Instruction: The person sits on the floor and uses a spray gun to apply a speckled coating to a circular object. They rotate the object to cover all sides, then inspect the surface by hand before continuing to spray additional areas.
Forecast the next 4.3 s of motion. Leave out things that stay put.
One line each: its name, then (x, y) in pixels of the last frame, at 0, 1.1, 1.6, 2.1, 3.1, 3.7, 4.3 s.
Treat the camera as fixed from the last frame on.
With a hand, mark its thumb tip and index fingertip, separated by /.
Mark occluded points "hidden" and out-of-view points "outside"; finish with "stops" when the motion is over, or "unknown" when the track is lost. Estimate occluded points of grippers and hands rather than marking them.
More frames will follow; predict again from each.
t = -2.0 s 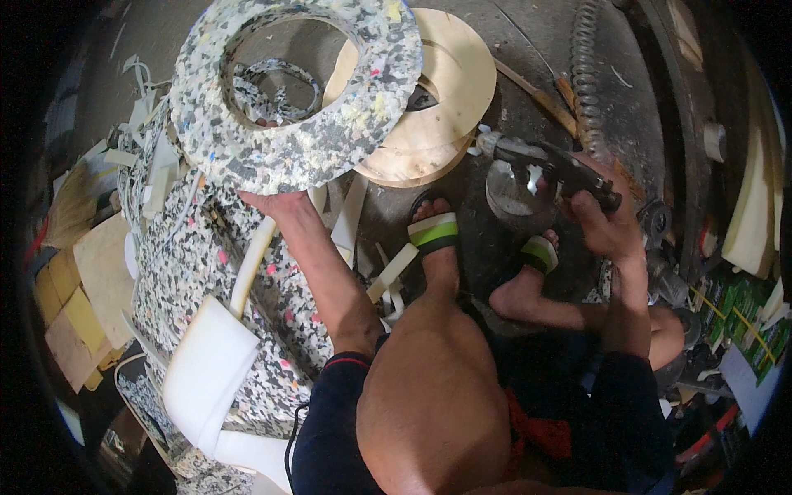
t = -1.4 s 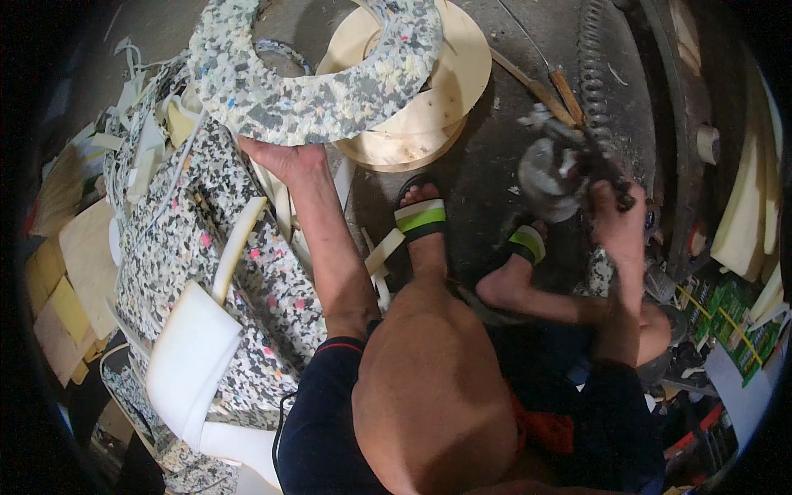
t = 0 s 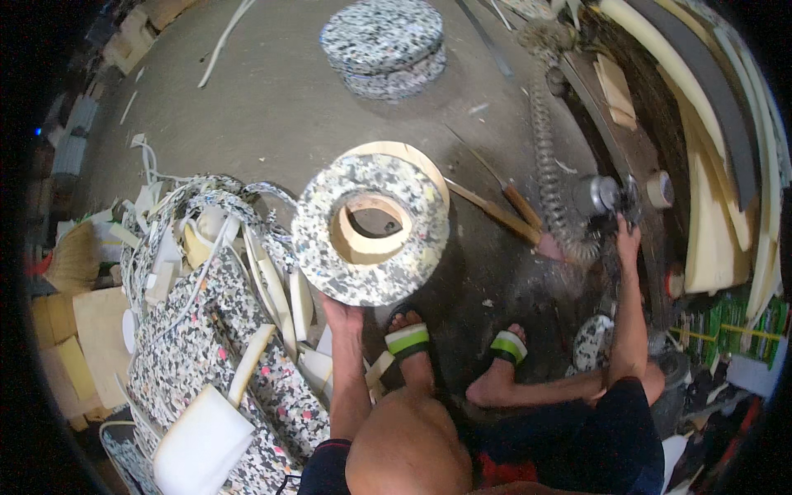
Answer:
speckled foam ring on plywood backing: (370, 229) (387, 267) stops
speckled foam ring with blue outline: hidden (598, 390) (592, 381) (599, 385) (740, 349) (601, 138) (361, 262)
left hand: (323, 280)/(334, 264) (308, 250)/(315, 247) (201, 251)/(207, 241) unknown
right hand: (620, 212)/(624, 210) (545, 424)/(551, 422) (613, 397)/(627, 401) (616, 410)/(625, 405) unknown

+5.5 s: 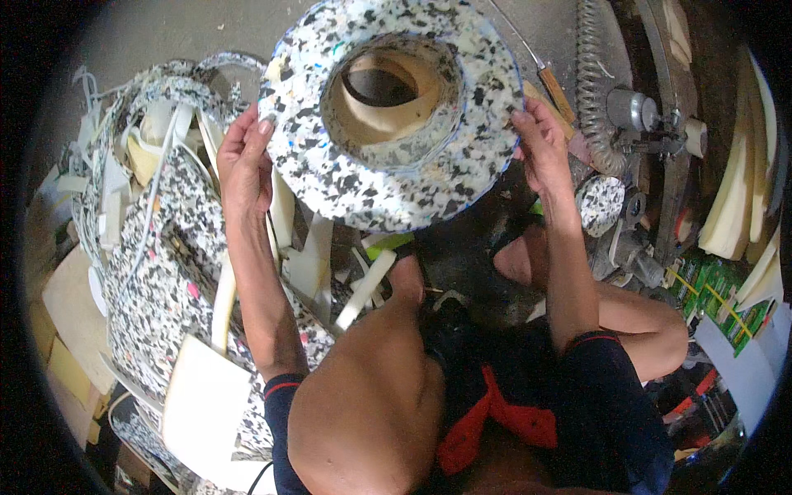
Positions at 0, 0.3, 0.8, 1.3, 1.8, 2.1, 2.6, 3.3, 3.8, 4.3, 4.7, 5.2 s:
left hand: (265, 124)/(260, 107) (261, 112)/(253, 93) (306, 51)/(289, 30) (302, 57)/(294, 41) (301, 55)/(294, 39) (305, 56)/(299, 39) (311, 52)/(299, 39) (306, 53)/(295, 45) (299, 55)/(283, 47) (286, 155)/(287, 161) (297, 155)/(298, 162) (302, 155)/(289, 163)
right hand: (513, 112)/(509, 98) (503, 128)/(497, 119) (502, 143)/(500, 142) (486, 143)/(487, 154) (482, 143)/(484, 151) (483, 143)/(488, 145) (479, 146)/(494, 131) (476, 147)/(492, 131) (480, 149)/(497, 129) (407, 198)/(416, 148) (361, 183)/(355, 154) (417, 208)/(415, 171)

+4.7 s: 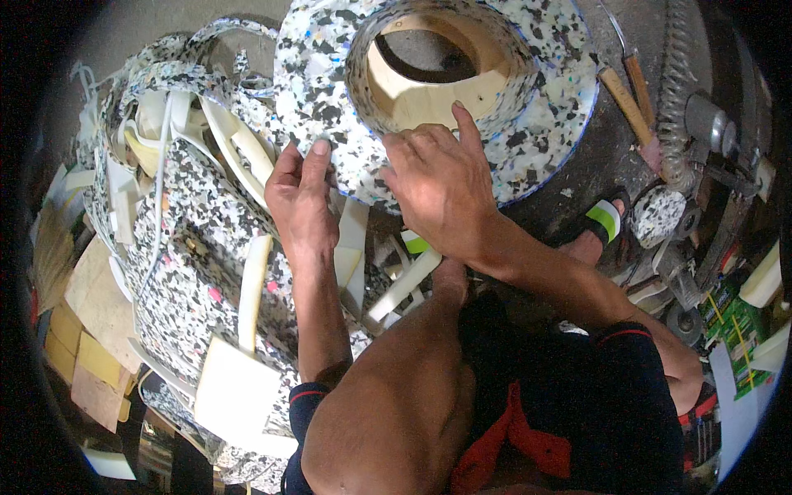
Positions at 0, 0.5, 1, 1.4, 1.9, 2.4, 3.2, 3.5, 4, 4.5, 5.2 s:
speckled foam ring on plywood backing: (439, 93) (439, 93) (439, 93) (439, 93) (439, 93) (439, 93) (439, 93) (439, 93) (439, 93) (416, 99) (417, 105)
speckled foam ring with blue outline: (438, 74) (440, 78) (435, 79) (435, 79) (435, 79) (435, 79) (435, 79) (435, 79) (435, 79) (412, 86) (413, 92)
left hand: (316, 140)/(318, 145) (322, 140)/(309, 142) (434, 200)/(382, 148) (436, 213)/(427, 195) (433, 218)/(422, 205) (500, 167)/(477, 150) (537, 135)/(512, 122) (545, 121)/(524, 105) (534, 122)/(507, 109) (465, 160)/(454, 146) (408, 27)/outside
right hand: (397, 176)/(390, 140) (466, 216)/(468, 178) (516, 216)/(504, 180) (508, 196)/(501, 180) (512, 204)/(510, 190) (566, 146)/(597, 105) (567, 121)/(587, 83) (576, 110)/(593, 74) (560, 86)/(583, 57) (538, 72)/(562, 32) (452, 13)/outside

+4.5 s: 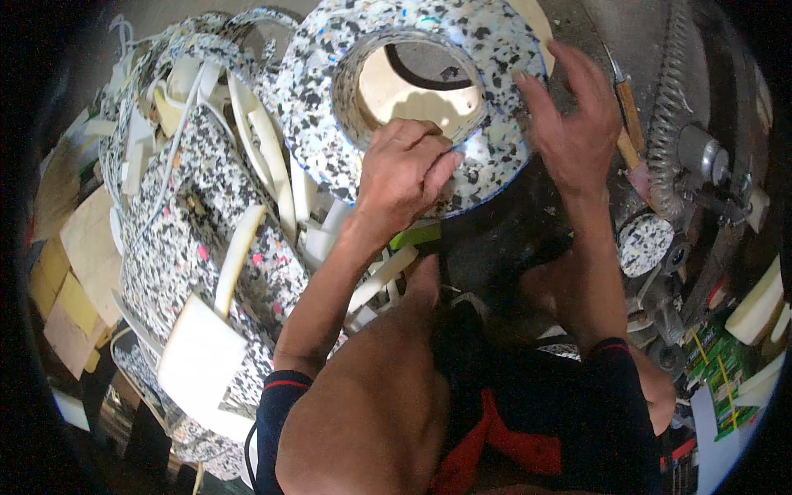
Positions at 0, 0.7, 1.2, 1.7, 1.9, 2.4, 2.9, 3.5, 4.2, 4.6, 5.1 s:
left hand: (448, 156)/(441, 143) (415, 36)/outside (411, 31)/outside (297, 95)/(267, 74) (349, 106)/(284, 72) (337, 100)/(291, 69) (333, 104)/(295, 72) (302, 158)/(316, 162) (337, 158)/(335, 154) (338, 158)/(338, 154) (315, 147)/(335, 133)
right hand: (516, 77)/(541, 43) (451, 26)/(456, 12) (451, 28)/(454, 20) (391, 26)/(378, 2) (362, 48)/(337, 28) (345, 39)/(348, 33) (346, 34)/(347, 31) (394, 83)/(383, 56) (365, 169)/(363, 144) (369, 168)/(370, 142) (451, 70)/(462, 26)

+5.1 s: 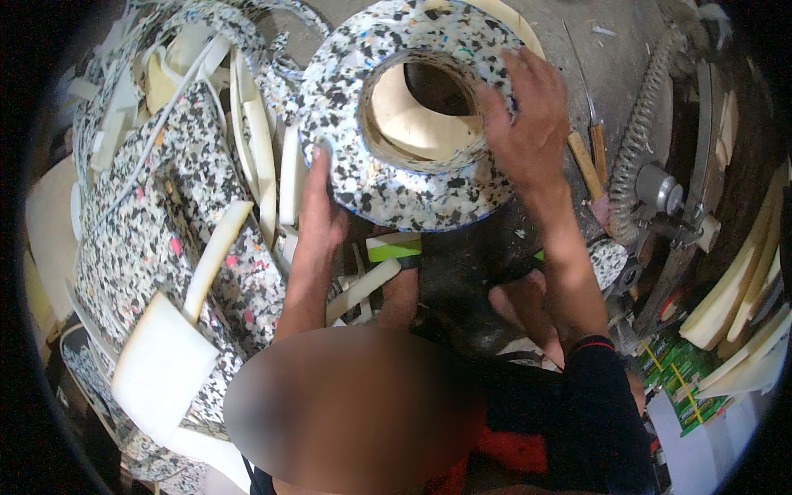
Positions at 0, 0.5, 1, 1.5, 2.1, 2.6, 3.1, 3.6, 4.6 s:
speckled foam ring on plywood backing: (421, 118) (419, 120) (495, 70) (460, 59) (430, 41) (416, 2) (430, 6) outside (397, 10)
speckled foam ring with blue outline: (418, 109) (456, 72) (556, 63) (524, 56) (495, 38) outside (494, 2) outside outside
left hand: (320, 148)/(334, 139) (309, 90)/(386, 50) outside outside outside outside outside outside outside
right hand: (472, 100)/(491, 64) (515, 71)/(498, 36) (592, 43)/(561, 6) (525, 2)/outside outside outside outside outside outside

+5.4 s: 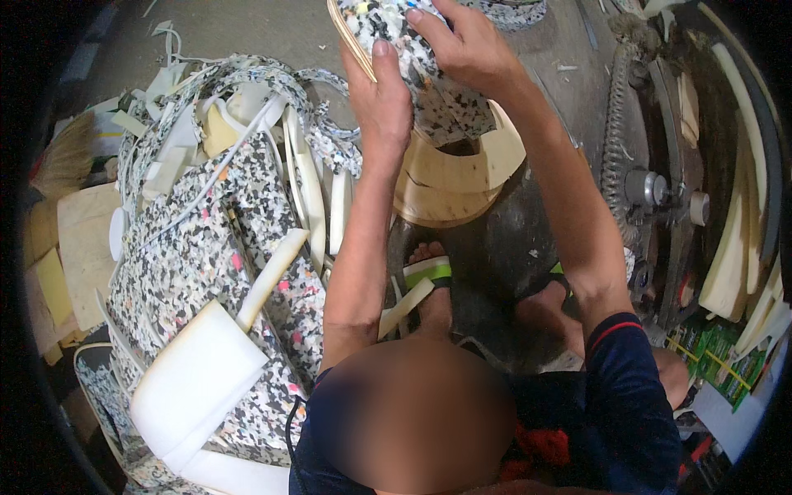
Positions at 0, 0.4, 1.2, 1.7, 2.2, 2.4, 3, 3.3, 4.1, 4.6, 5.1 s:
speckled foam ring on plywood backing: (408, 72) (408, 71) (386, 95) (393, 92) (398, 93) (397, 92) (400, 88) (415, 84) (389, 90) (402, 84) (406, 86)
speckled foam ring with blue outline: (445, 59) (444, 58) (424, 76) (433, 75) (437, 76) (435, 76) (437, 73) (451, 71) (428, 77) (439, 71) (442, 75)
left hand: (378, 44)/(367, 27) (379, 44)/(376, 26) (326, 51)/(346, 41) (357, 56)/(365, 44) (356, 54)/(371, 44) (352, 54)/(371, 40) (362, 46)/(365, 36) (381, 36)/(365, 28) (340, 66)/(354, 45) (372, 50)/(361, 32) (374, 51)/(358, 29)
right hand: (416, 11)/outside (425, 18)/outside (400, 27)/(396, 8) (404, 27)/(402, 9) (416, 22)/(404, 14) (408, 27)/(403, 16) (401, 29)/(408, 4) (407, 13)/(428, 6) outside/(408, 14) (430, 13)/(417, 6) (428, 17)/(424, 12)

